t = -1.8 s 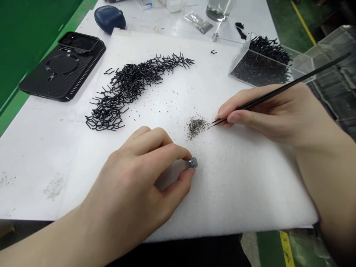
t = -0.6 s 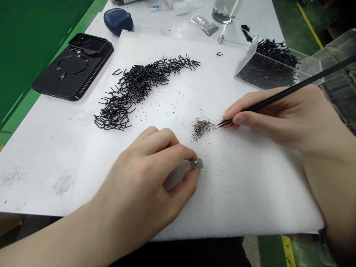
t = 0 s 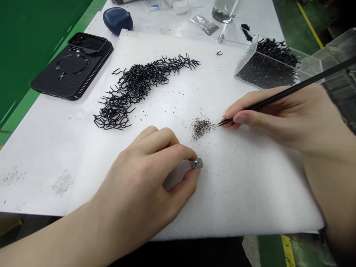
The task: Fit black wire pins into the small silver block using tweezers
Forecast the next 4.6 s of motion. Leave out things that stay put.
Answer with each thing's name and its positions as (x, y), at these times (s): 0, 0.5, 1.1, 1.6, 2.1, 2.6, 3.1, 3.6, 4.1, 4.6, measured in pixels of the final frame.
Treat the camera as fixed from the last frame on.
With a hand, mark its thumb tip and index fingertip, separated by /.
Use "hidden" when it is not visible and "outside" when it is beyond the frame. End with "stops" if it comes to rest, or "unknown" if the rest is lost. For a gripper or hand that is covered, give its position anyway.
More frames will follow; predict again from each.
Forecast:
black tweezers: (285, 93) (266, 125) (265, 125) (265, 125) (264, 124) (262, 126) (262, 124) (247, 132) stops
small silver block: (197, 163) (197, 164) (197, 164) (197, 164) (198, 164) (198, 164) (198, 163) (199, 166) (201, 172) (204, 174)
black forked wire pin: hidden hidden hidden hidden hidden hidden hidden hidden (112, 133) (170, 102)
left hand: (192, 162)/(199, 162) (192, 165)/(196, 164) (192, 163)/(199, 161) (190, 162)/(197, 162) (191, 162)/(196, 162) (190, 167)/(194, 166) (192, 166)/(197, 158) (197, 172)/(200, 165) (202, 177)/(204, 173) (201, 180)/(205, 174)
right hand: (229, 116)/(229, 118) (217, 158)/(214, 157) (219, 156)/(214, 157) (217, 155)/(214, 156) (219, 157)/(215, 156) (219, 157)/(214, 158) (256, 112)/(240, 111) (213, 103)/(195, 99) (123, 131)/(122, 134) (171, 112)/(179, 106)

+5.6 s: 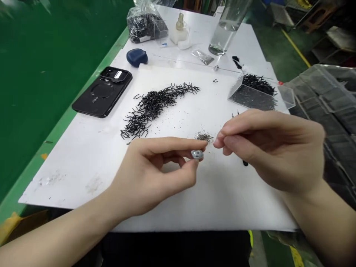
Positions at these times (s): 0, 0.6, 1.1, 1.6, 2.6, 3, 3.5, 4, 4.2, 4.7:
small silver block: (197, 155) (198, 149) (200, 150) (201, 151) (202, 160) (200, 157) (202, 155) (195, 145) (204, 170) (201, 169)
black forked wire pin: hidden hidden (215, 148) (215, 150) (215, 161) (215, 158) (217, 156) (230, 138) stops
left hand: (198, 165)/(211, 149) (200, 158)/(205, 143) (201, 161)/(202, 142) (204, 161)/(203, 143) (205, 170)/(204, 153) (205, 168)/(203, 152) (208, 169)/(204, 152) (204, 156)/(206, 141) (213, 177)/(215, 171) (206, 180)/(218, 154)
right hand: (224, 139)/(231, 125) (222, 145)/(218, 139) (216, 157)/(235, 120) (215, 155)/(233, 127) (218, 161)/(226, 158) (216, 162)/(226, 155) (216, 158)/(235, 152) (225, 141)/(252, 133) (226, 138)/(252, 129) (224, 140)/(248, 130)

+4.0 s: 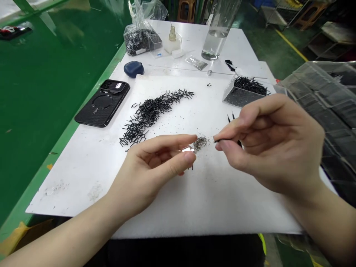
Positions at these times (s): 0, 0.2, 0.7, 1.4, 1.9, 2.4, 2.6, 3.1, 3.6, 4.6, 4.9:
black tweezers: (236, 139) (236, 139) (236, 139) (236, 139) (236, 139) (236, 139) (236, 139) (236, 139) (257, 102) (248, 120) (250, 119)
small silver block: (189, 149) (199, 173) (198, 172) (198, 172) (198, 172) (198, 172) (198, 172) (196, 174) (196, 170) stops
left hand: (197, 159)/(199, 144) (208, 179)/(209, 173) (203, 183)/(211, 156) (190, 171)/(221, 149) (183, 162)/(200, 141) (194, 179)/(208, 168) (196, 178)/(205, 167) (196, 175)/(195, 172) (195, 171)/(198, 169) (194, 172)/(192, 171) (194, 171)/(194, 169)
right hand: (218, 144)/(239, 135) (219, 140)/(239, 131) (217, 142)/(236, 132) (214, 149)/(232, 140) (218, 144)/(230, 136) (276, 81)/(274, 77) (297, 69)/(282, 73) (228, 130)/(226, 118) (228, 121)/(217, 124) (214, 139)/(213, 135) (215, 140)/(213, 135)

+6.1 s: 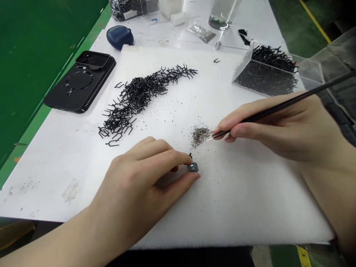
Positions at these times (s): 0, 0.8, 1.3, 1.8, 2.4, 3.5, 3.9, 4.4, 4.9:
black tweezers: (281, 106) (256, 135) (255, 131) (256, 125) (257, 127) (253, 131) (252, 132) (254, 131) (280, 109)
right hand: (221, 136)/(220, 132) (213, 167)/(205, 164) (213, 164)/(205, 164) (214, 161)/(207, 162) (212, 163)/(205, 164) (211, 162)/(206, 164) (212, 163)/(206, 164) (212, 162)/(205, 164) (228, 141)/(225, 136)

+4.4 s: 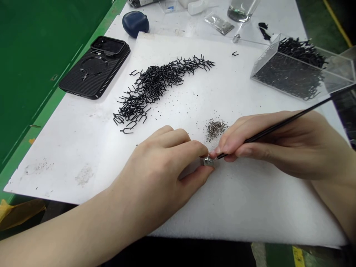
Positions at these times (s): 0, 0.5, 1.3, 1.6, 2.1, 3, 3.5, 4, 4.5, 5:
black tweezers: (284, 123) (320, 100) (313, 98) (314, 97) (331, 93) (287, 130) (306, 121) (265, 149) stops
left hand: (203, 163)/(203, 163) (201, 161)/(202, 162) (203, 171)/(219, 163) (202, 166)/(209, 164) (204, 167)/(208, 164) (206, 168)/(210, 163) (206, 169)/(209, 165) (203, 171)/(206, 168) (207, 172)/(208, 166) (214, 176)/(216, 164)
right hand: (231, 155)/(226, 155) (249, 134)/(248, 128) (244, 138)/(240, 131) (252, 141)/(245, 133) (252, 140)/(250, 136) (233, 162)/(227, 162) (250, 139)/(247, 133) (279, 119)/(263, 119) (179, 87)/(178, 89) (241, 70)/(246, 80)

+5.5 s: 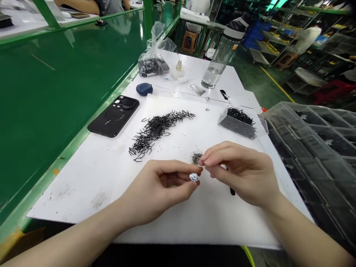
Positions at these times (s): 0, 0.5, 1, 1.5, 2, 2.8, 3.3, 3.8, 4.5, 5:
small silver block: (194, 177) (190, 165) (191, 163) (191, 165) (192, 166) (192, 168) (192, 171) (194, 177) (193, 172) (192, 170)
black forked wire pin: hidden (200, 168) (204, 163) (205, 162) (206, 164) (204, 169) (204, 173) (204, 179) (204, 175) (210, 171)
left hand: (199, 185)/(206, 173) (194, 174)/(193, 161) (195, 171)/(195, 158) (198, 172)/(194, 163) (195, 174)/(195, 161) (193, 177)/(193, 164) (194, 180)/(194, 168) (196, 187)/(195, 173) (196, 183)/(194, 169) (196, 179)/(194, 164)
right hand: (207, 170)/(205, 165) (204, 176)/(205, 171) (206, 167)/(204, 165) (207, 165)/(205, 162) (205, 170)/(213, 147) (202, 172)/(207, 144) (204, 177)/(206, 149) (204, 180)/(203, 166) (203, 179)/(210, 165) (206, 173)/(218, 154)

